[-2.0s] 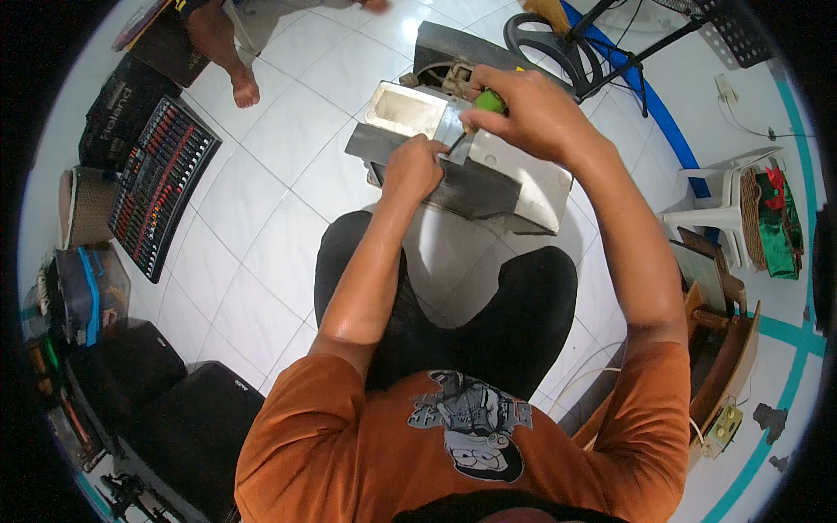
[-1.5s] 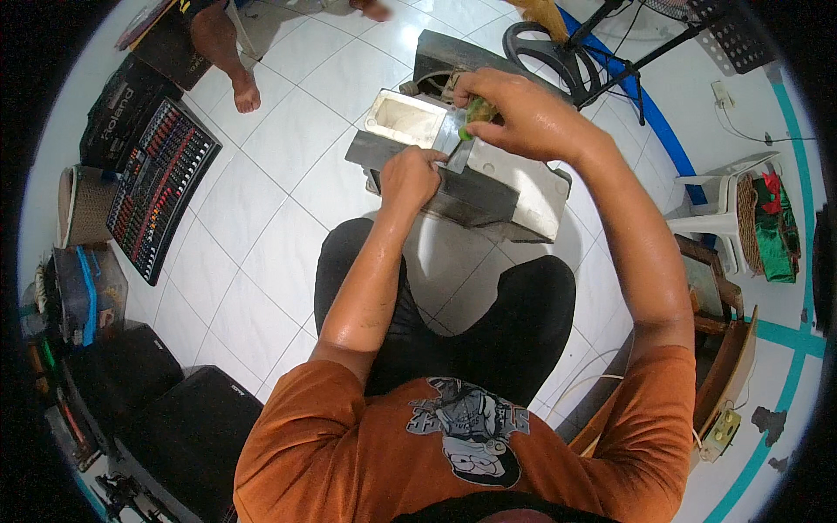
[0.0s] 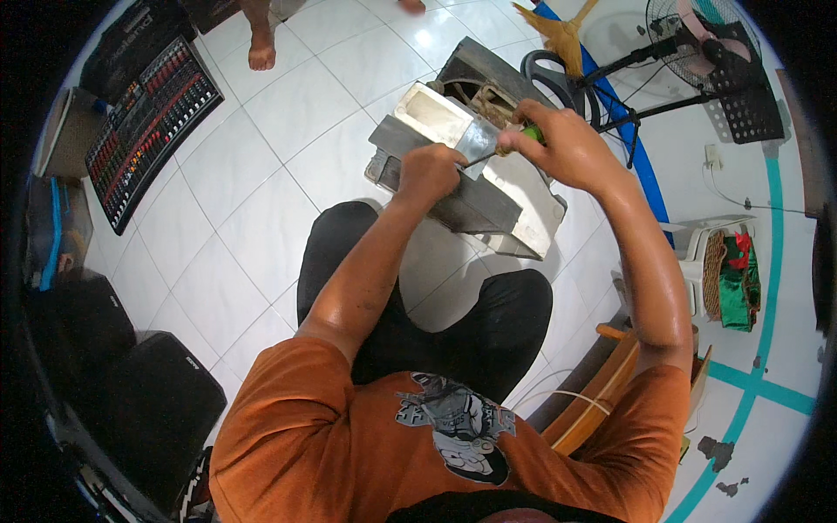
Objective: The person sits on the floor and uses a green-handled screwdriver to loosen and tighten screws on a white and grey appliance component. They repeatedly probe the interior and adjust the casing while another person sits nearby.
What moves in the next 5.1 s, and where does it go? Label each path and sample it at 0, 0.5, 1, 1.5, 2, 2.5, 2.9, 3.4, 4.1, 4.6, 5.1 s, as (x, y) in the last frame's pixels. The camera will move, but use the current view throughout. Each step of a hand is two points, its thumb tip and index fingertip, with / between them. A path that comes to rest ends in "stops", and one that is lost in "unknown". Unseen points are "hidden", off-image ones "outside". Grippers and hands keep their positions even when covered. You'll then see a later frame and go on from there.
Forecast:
green-handled screwdriver: (510, 145) (505, 150) (507, 145) (507, 149) (500, 149) (507, 150) (507, 143) (505, 140) (562, 212) (587, 220) (554, 110)
left hand: (449, 167)/(463, 164) (454, 169)/(467, 164) (451, 170)/(464, 165) (453, 165)/(463, 158) (373, 109)/(378, 97) (394, 103)/(402, 107) (405, 106)/(412, 109) (408, 103)/(416, 112) (467, 152)/(470, 165) (501, 163)/(501, 171) (475, 132)/(489, 118)
right hand: (514, 145)/(519, 117) (509, 142)/(518, 121) (510, 143)/(516, 120) (507, 141)/(518, 121) (502, 138)/(517, 126) (508, 139)/(518, 120) (507, 139)/(518, 117) (494, 132)/(508, 111) (586, 216)/(595, 213) (595, 226)/(611, 218) (550, 100)/(564, 84)

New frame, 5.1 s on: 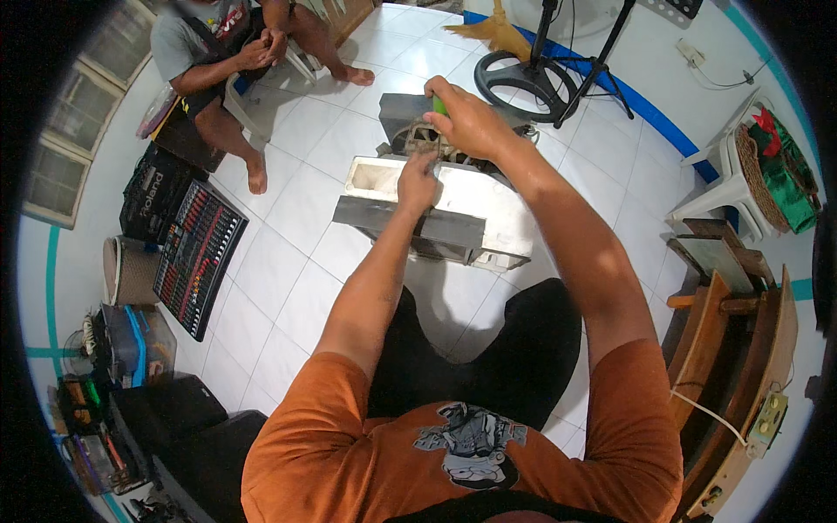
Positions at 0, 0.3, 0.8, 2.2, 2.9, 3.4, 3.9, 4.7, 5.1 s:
left hand: (429, 170)/(435, 152) (429, 173)/(436, 153) (431, 173)/(436, 156) (432, 170)/(436, 153) (430, 172)/(436, 154) (430, 170)/(435, 153) (431, 169)/(435, 152) (430, 168)/(434, 154) (412, 159)/(422, 150)

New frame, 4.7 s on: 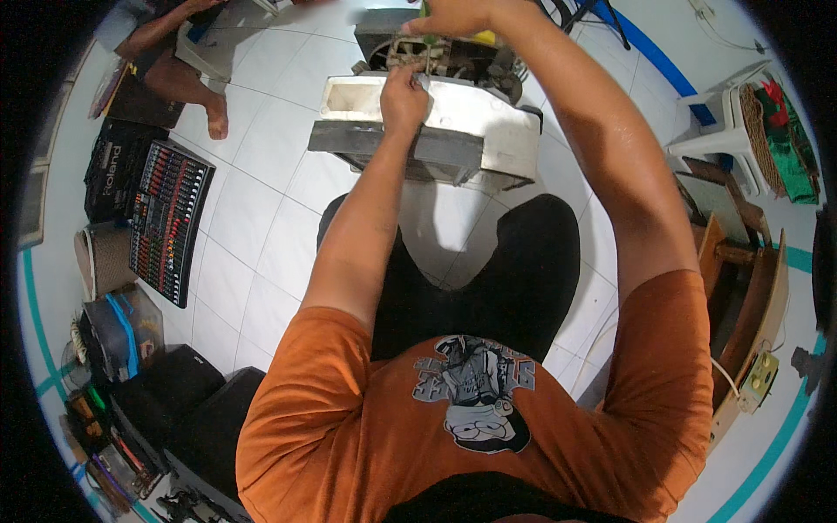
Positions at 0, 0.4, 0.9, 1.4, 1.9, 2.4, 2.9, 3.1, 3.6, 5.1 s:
green-handled screwdriver: (429, 37) (432, 38) (431, 36) (424, 37) (588, 46) (575, 245) (637, 154) (613, 160) (603, 146) (599, 143)
left hand: (416, 84)/(421, 69) (396, 75)/(406, 65) (390, 78)/(403, 68) (374, 74)/(385, 64) (395, 83)/(396, 75) (388, 80)/(388, 78) (381, 78)/(379, 78) stops
right hand: (414, 22)/(414, 3) (413, 25)/(423, 6) (413, 34)/(419, 10) (417, 25)/(420, 6) (616, 59)/(620, 60) (569, 248)/(559, 246) (627, 148)/(619, 150) (609, 146)/(601, 149) (596, 135)/(590, 142) (592, 130)/(586, 136)

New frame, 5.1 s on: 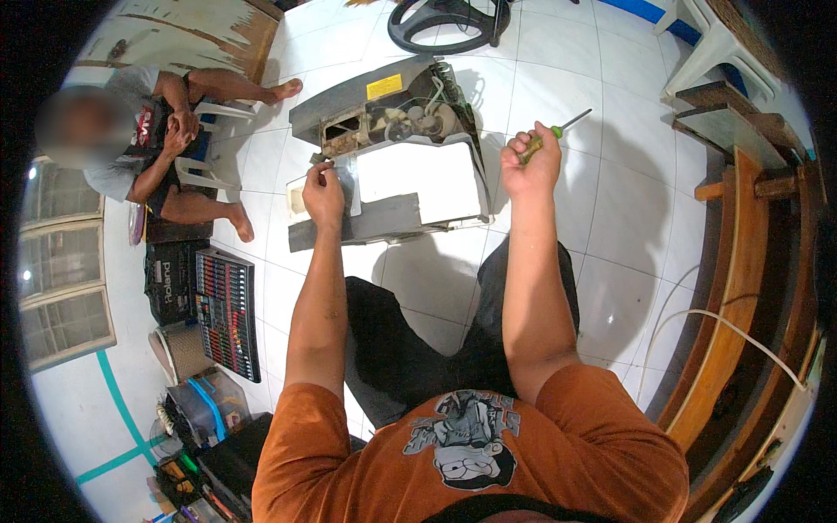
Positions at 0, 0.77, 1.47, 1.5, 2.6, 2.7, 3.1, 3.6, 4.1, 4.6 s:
green-handled screwdriver: (553, 133) (552, 133) (553, 136) (554, 135) (554, 132) (550, 135) (553, 132) (555, 133) (553, 133) (430, 153)
right hand: (539, 123)/(535, 133) (538, 123)/(534, 133) (541, 126)/(538, 137) (541, 125)/(537, 137) (545, 126)/(538, 134) (546, 125)/(540, 135) (544, 121)/(539, 132) (544, 121)/(540, 133) (542, 124)/(539, 137) (437, 169)/(443, 159)

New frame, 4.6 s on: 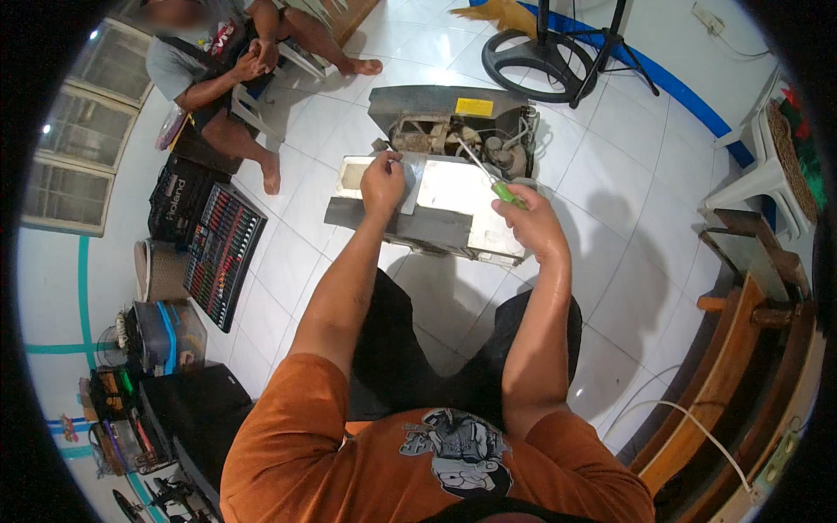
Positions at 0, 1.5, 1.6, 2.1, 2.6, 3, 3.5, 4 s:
green-handled screwdriver: (497, 186) (554, 171) (550, 177) (552, 178) (559, 169) (582, 176) (587, 342) hidden
left hand: (395, 162)/(397, 156) (395, 165)/(397, 158) (395, 164)/(397, 158) (395, 164)/(397, 159) (395, 163)/(397, 158) (389, 162)/(391, 157) (387, 158)/(389, 159) (386, 283)/(417, 292)
right hand: (500, 203)/(505, 195) (556, 179)/(569, 178) (558, 178)/(570, 179) (560, 178)/(569, 177) (564, 168)/(574, 166) (581, 168)/(593, 165) (580, 351)/(591, 354) (547, 352)/(550, 359)

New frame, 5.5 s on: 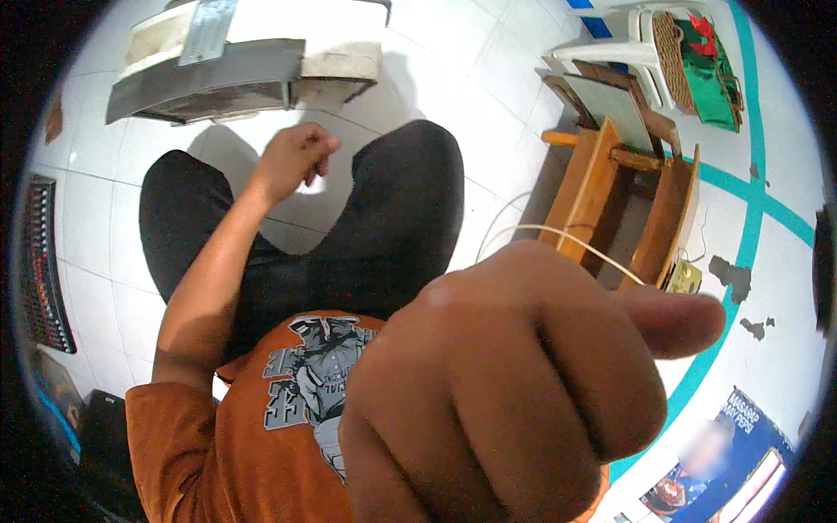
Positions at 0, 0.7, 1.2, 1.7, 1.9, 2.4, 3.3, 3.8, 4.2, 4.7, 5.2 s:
green-handled screwdriver: hidden hidden (368, 188) (328, 197) (306, 201) (289, 184) (290, 180) (291, 180) (290, 179) stops
left hand: (332, 138)/(328, 152) (291, 115)/(301, 120) (290, 97)/(299, 105) (283, 104)/(293, 104) (285, 102)/(292, 109) (282, 93)/(295, 96) (276, 107)/(298, 111) (292, 113)/(300, 112) (295, 106)/(294, 113) stops
right hand: (676, 328)/(592, 376) (428, 201)/(423, 212) (379, 194)/(362, 200) (332, 198)/(316, 213) (311, 195)/(291, 213) (285, 183)/(276, 196) (278, 186)/(287, 183) (281, 183)/(284, 184) (287, 181)/(286, 183) (284, 178)/(281, 182) (287, 174)/(276, 184)

